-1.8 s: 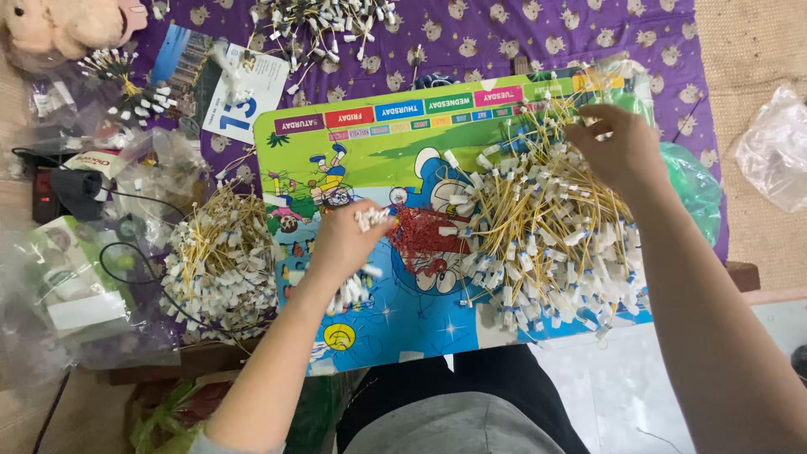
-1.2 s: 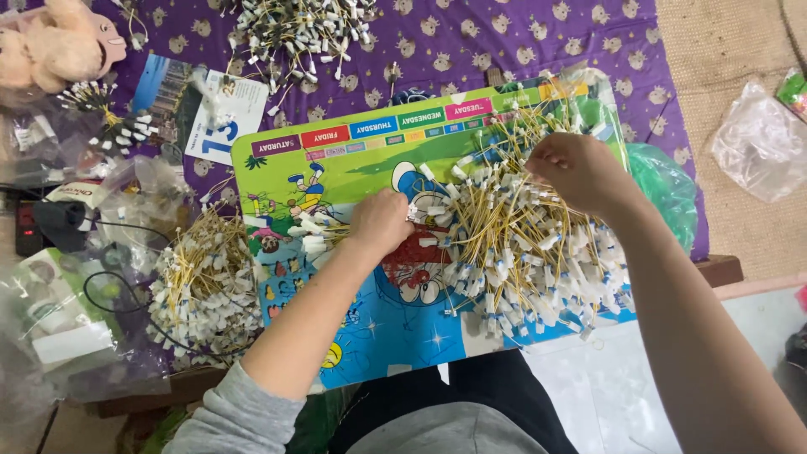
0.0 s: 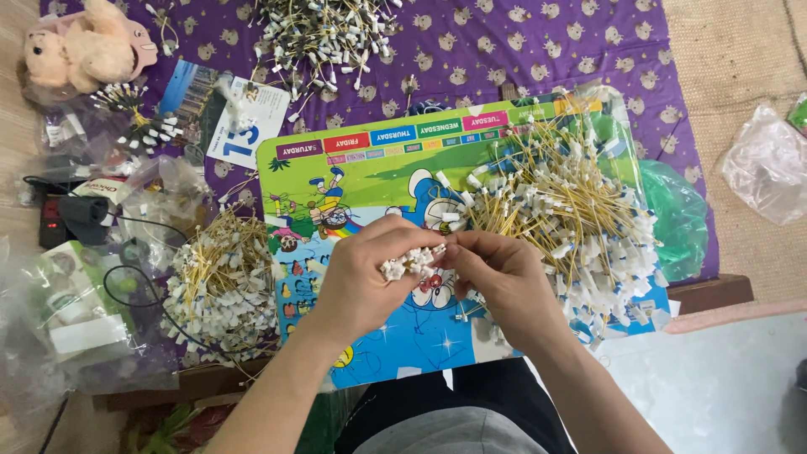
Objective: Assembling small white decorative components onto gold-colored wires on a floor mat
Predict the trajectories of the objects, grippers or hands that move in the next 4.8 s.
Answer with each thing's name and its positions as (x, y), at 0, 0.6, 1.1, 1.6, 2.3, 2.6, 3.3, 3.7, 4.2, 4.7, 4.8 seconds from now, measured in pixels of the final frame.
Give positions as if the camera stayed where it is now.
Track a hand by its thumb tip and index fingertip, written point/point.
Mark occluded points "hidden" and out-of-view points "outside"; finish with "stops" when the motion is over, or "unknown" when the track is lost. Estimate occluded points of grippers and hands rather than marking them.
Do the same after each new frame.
bundle of gold wires with white tips: (403, 265) (409, 275) (405, 286) (411, 294) (391, 293) (315, 271) (339, 229) (339, 230) (394, 248) (403, 267) (402, 272)
single gold wire with white ends: hidden hidden hidden hidden hidden hidden (590, 254) (450, 298) (436, 235) (441, 245) (442, 251)
left hand: (429, 265)/(445, 245) (433, 279)/(452, 265) (430, 285)/(449, 270) (421, 297)/(451, 277) (432, 304)/(432, 284) (341, 232)/(347, 241) (395, 226)/(389, 221) (394, 220)/(396, 213) (432, 242)/(424, 246) (427, 263)/(435, 250) (420, 272)/(435, 256)
right hand: (447, 249)/(435, 247) (454, 284)/(455, 237) (453, 278)/(447, 279) (452, 281)/(445, 286) (485, 264)/(465, 269) (566, 189)/(568, 185) (601, 240)/(600, 230) (484, 271)/(476, 267) (429, 244)/(425, 245) (438, 257)/(430, 260) (444, 264)/(436, 253)

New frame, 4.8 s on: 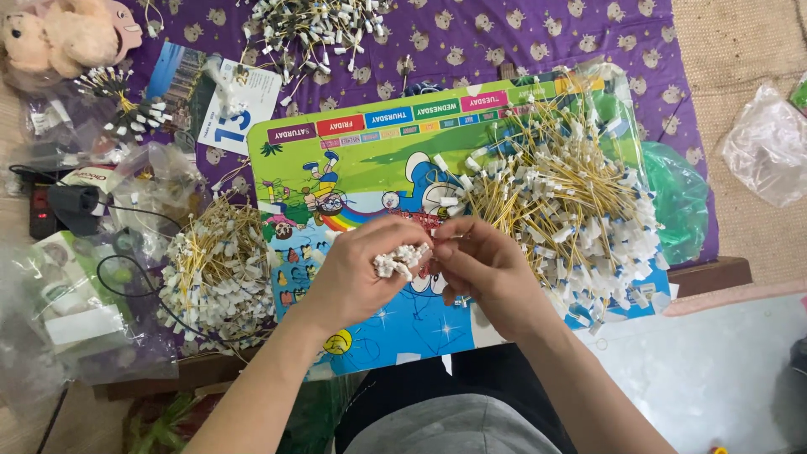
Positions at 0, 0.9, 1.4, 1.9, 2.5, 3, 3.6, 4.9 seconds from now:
bundle of gold wires with white tips: (397, 262) (390, 268) (334, 278) (340, 231) (383, 242) (389, 257) (386, 262) (385, 285)
left hand: (416, 262)/(431, 245) (421, 278)/(431, 257) (370, 255)/(370, 249) (385, 215)/(390, 193) (412, 227)/(411, 214) (404, 255)/(432, 241) (416, 262)/(431, 249) (394, 286)/(433, 271)
right hand: (440, 253)/(432, 242) (431, 267)/(428, 275) (577, 196)/(593, 181) (635, 186)/(635, 188) (428, 231)/(420, 239) (430, 245)/(421, 252) (431, 262)/(424, 243) (429, 265)/(425, 270)

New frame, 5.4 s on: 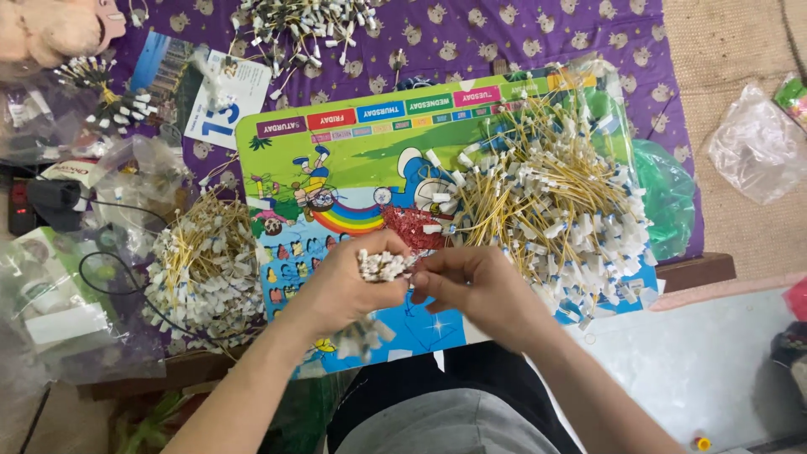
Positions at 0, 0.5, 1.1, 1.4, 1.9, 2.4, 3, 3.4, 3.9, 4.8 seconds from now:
bundle of gold wires with white tips: (376, 277) (327, 251) (342, 219) (348, 215) (407, 220) (401, 252) (394, 264) (393, 274) (389, 274) (336, 286)
single gold wire with white ends: hidden hidden (642, 168) (591, 192) (436, 213) (446, 225) hidden hidden hidden hidden
left hand: (413, 282)/(409, 262) (364, 222)/(352, 229) (378, 207)/(391, 218) (397, 203)/(391, 203) (440, 220)/(430, 209) (424, 254)/(443, 233) (413, 263)/(434, 246) (411, 270)/(435, 254) (396, 276)/(435, 255) (380, 278)/(376, 266)
right hand: (414, 281)/(407, 278) (540, 158)/(541, 154) (666, 150)/(663, 139) (595, 191)/(595, 178) (438, 221)/(430, 213) (443, 236)/(431, 234) (443, 249)/(436, 249) (442, 247)/(432, 256) (436, 244)/(425, 252) (510, 193)/(508, 188)

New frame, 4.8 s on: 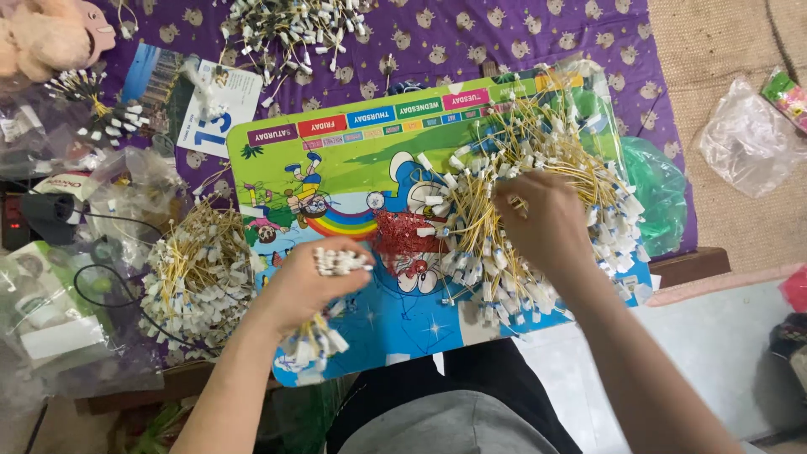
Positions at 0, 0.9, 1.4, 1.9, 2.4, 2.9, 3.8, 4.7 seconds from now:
bundle of gold wires with white tips: (325, 293) (330, 222) (328, 222) (377, 246) (380, 263) (375, 273) (310, 274) (354, 219)
single gold wire with white ends: hidden hidden (395, 265) (412, 228) (439, 234) hidden hidden hidden
left hand: (369, 284)/(365, 272) (366, 216)/(374, 215) (377, 215)/(381, 208) (401, 246)/(400, 237) (393, 266)/(415, 247) (382, 282)/(413, 254) (350, 258)/(338, 250) (383, 204)/(374, 203)
right hand: (496, 195)/(494, 190) (529, 215)/(520, 204) (417, 241)/(411, 241) (407, 237)/(401, 239) (421, 256)/(423, 226) (414, 258)/(405, 265) (534, 155)/(535, 150) (463, 212)/(454, 205)

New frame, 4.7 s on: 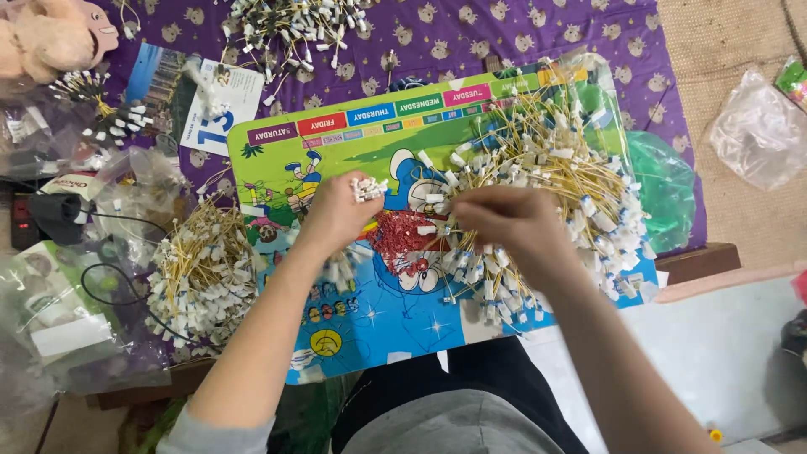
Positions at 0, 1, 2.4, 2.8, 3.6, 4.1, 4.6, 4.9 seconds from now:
bundle of gold wires with white tips: (353, 221) (365, 261) (361, 275) (328, 303) (331, 239) (344, 235) (358, 251) (361, 251)
single gold wire with white ends: hidden hidden hidden hidden hidden (415, 253) (403, 233) (407, 243)
left hand: (382, 205)/(373, 204) (401, 259)/(400, 238) (389, 283)/(398, 260) (374, 301)/(372, 278) (371, 221)/(369, 209) (381, 210)/(369, 219) (393, 245)/(404, 225) (392, 256)/(402, 232)
right hand: (461, 214)/(452, 207) (407, 243)/(400, 243) (409, 262)/(398, 261) (423, 262)/(409, 260) (475, 186)/(455, 178) (428, 240)/(423, 235) (400, 245)/(395, 243) (416, 241)/(404, 240)

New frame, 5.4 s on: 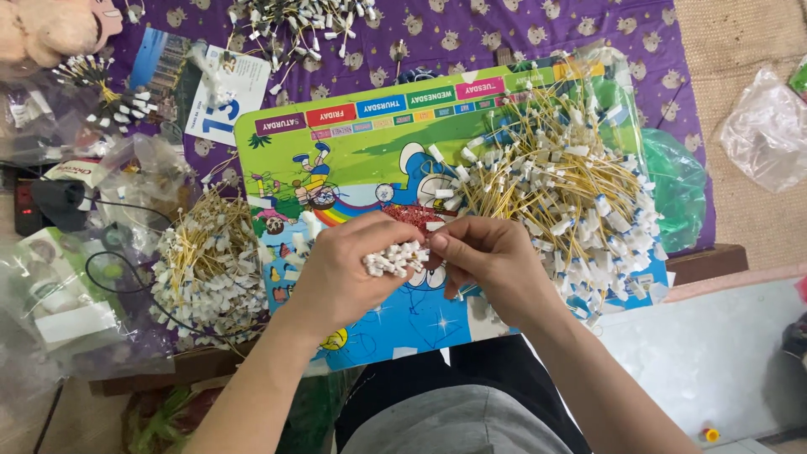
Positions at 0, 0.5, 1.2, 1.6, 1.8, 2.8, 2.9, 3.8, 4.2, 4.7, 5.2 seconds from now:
bundle of gold wires with white tips: (391, 260) (384, 268) (363, 281) (336, 244) (338, 235) (370, 264) (374, 255) (377, 261) (379, 270) (386, 281) (381, 282)
left hand: (413, 266)/(423, 239) (392, 264)/(420, 241) (402, 281)/(406, 257) (373, 218)/(358, 210) (375, 209)/(369, 184) (400, 235)/(399, 243) (402, 235)/(408, 233) (408, 267)/(419, 241) (389, 275)/(410, 254) (386, 277)/(423, 258) (376, 283)/(416, 262)
right hand: (433, 240)/(427, 246) (425, 240)/(419, 253) (417, 259)/(416, 261) (494, 172)/(492, 172) (566, 123)/(550, 126) (400, 236)/(400, 236) (403, 238)/(403, 237) (419, 258)/(409, 257) (422, 256)/(423, 241) (422, 257)/(414, 263) (424, 263)/(415, 265)

